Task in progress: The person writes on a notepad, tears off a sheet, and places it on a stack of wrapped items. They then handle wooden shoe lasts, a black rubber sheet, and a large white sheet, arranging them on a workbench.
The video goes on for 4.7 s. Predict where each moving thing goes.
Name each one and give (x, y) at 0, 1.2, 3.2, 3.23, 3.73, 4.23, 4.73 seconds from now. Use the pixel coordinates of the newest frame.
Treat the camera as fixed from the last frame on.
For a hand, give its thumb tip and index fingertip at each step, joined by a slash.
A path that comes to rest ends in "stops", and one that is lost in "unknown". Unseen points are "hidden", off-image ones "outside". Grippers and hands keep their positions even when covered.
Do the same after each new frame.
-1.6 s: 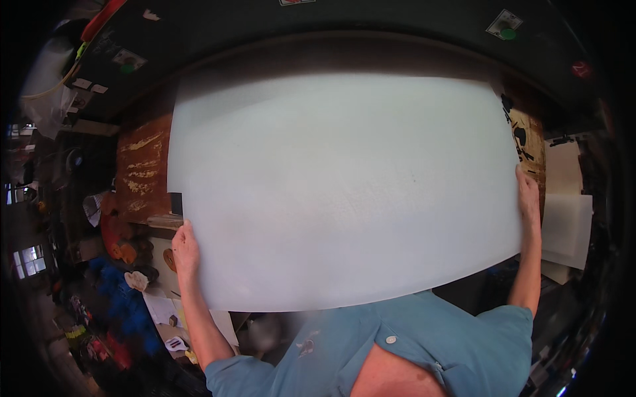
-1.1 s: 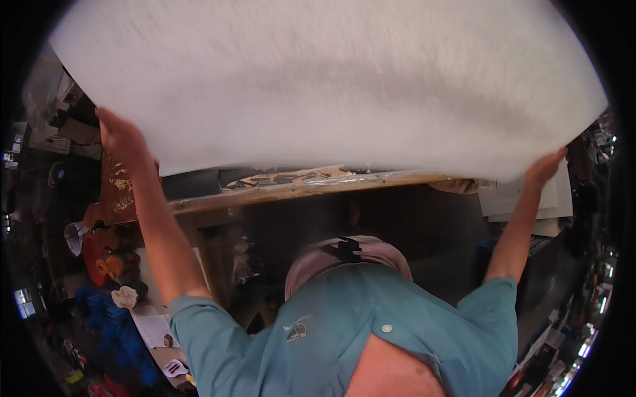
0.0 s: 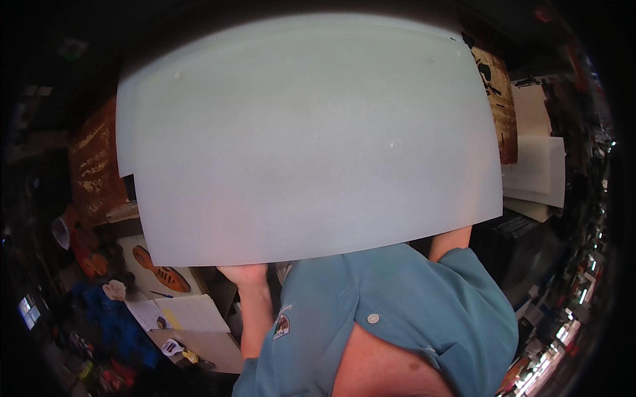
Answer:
large translucent white plastic sheet: (323, 144) (310, 92) (270, 88) (271, 87) (293, 79) (343, 79) (357, 84)
left hand: (208, 240)/(219, 212) (246, 107)/(228, 74) (228, 103)/(214, 68) (216, 89)/(203, 58) (199, 56)/(180, 40) (305, 80)/(308, 42) (242, 88)/(243, 59)
right hand: (496, 145)/(478, 124) (352, 92)/(368, 56) (374, 116)/(378, 75) (374, 116)/(378, 75) (365, 115)/(372, 77) (349, 101)/(363, 67) (456, 87)/(471, 79)

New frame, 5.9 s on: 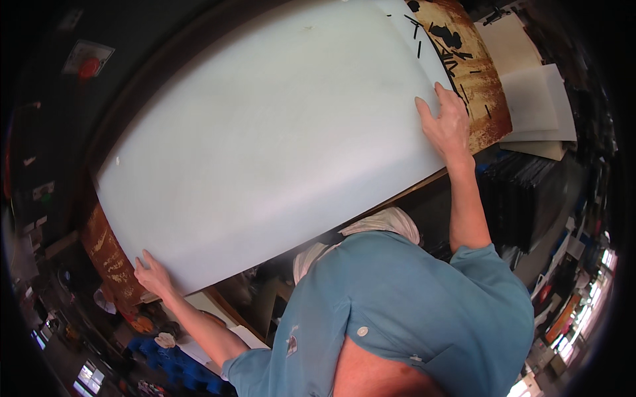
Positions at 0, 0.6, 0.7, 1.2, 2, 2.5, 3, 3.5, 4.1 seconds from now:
large translucent white plastic sheet: (283, 139) (267, 188) (268, 196) (258, 197) (243, 212) (277, 227) (264, 221) (256, 217) (258, 213)
left hand: (143, 250)/(136, 259) (165, 282)/(176, 281) (169, 287)/(180, 284) (167, 304)/(177, 297) (149, 310)/(155, 296) (163, 290)/(173, 292) (169, 287)/(159, 293) (168, 285)/(168, 292) (167, 283)/(168, 291)
right hand: (419, 100)/(437, 83) (446, 103)/(462, 114) (446, 106)/(462, 121) (477, 124)/(466, 127) (506, 152)/(488, 138) (457, 151)/(461, 167) (458, 149)/(461, 162) (459, 147)/(460, 159) (456, 147)/(456, 156)

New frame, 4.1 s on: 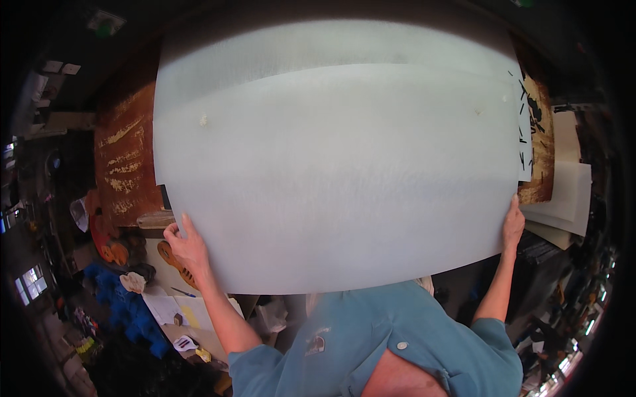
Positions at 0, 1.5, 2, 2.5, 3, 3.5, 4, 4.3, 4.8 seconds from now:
large translucent white plastic sheet: (348, 177) (299, 148) (294, 149) (318, 144) (314, 172) (359, 194) (472, 255) (507, 291) (503, 321)
left hand: (184, 214)/(175, 226) (127, 218)/(130, 228) (127, 214)/(130, 225) (129, 217)/(134, 230) (127, 208)/(132, 221) (135, 192)/(145, 200) (222, 156)/(222, 148) (400, 168)/(378, 150) (490, 202)/(487, 185)
right hand: (514, 195)/(505, 204) (463, 119)/(472, 98) (478, 66)/(485, 56) (457, 170)/(470, 158) (461, 178)/(467, 195) (484, 240)/(475, 251) (514, 315)/(504, 316) (508, 355)/(499, 355) (478, 388)/(471, 390)

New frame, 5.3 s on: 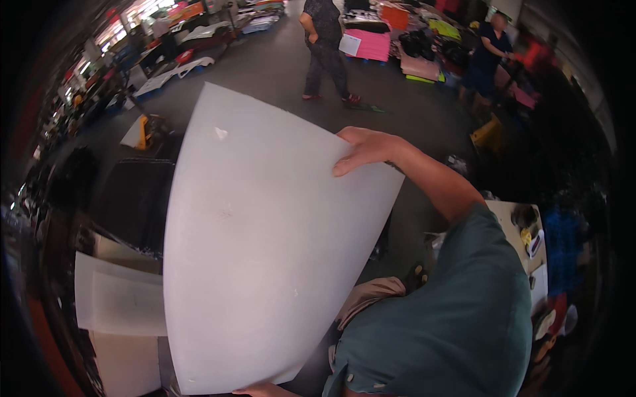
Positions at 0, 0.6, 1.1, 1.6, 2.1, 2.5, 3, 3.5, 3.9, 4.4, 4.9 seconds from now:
large translucent white plastic sheet: (263, 243) (209, 308) (263, 291) (269, 297) (263, 258) (235, 250) (196, 255) (186, 271) (171, 272) (163, 279) (158, 277)
left hand: (233, 377)/(237, 371) (201, 313)/(206, 298) (226, 315)/(234, 298) (256, 311)/(259, 300) (293, 287)/(311, 290) (265, 307)/(269, 292) (203, 331)/(198, 313) (199, 351)/(187, 334) (203, 351)/(189, 334) (207, 355)/(193, 338) (199, 359)/(188, 335)
right hand: (334, 172)/(332, 164) (255, 304)/(259, 300) (288, 304)/(282, 300) (287, 315)/(275, 304) (241, 257)/(243, 257) (230, 251)/(232, 244) (338, 200)/(320, 171) (368, 169)/(345, 156) (349, 130)/(332, 130) (344, 128)/(325, 128) (363, 133)/(334, 128)

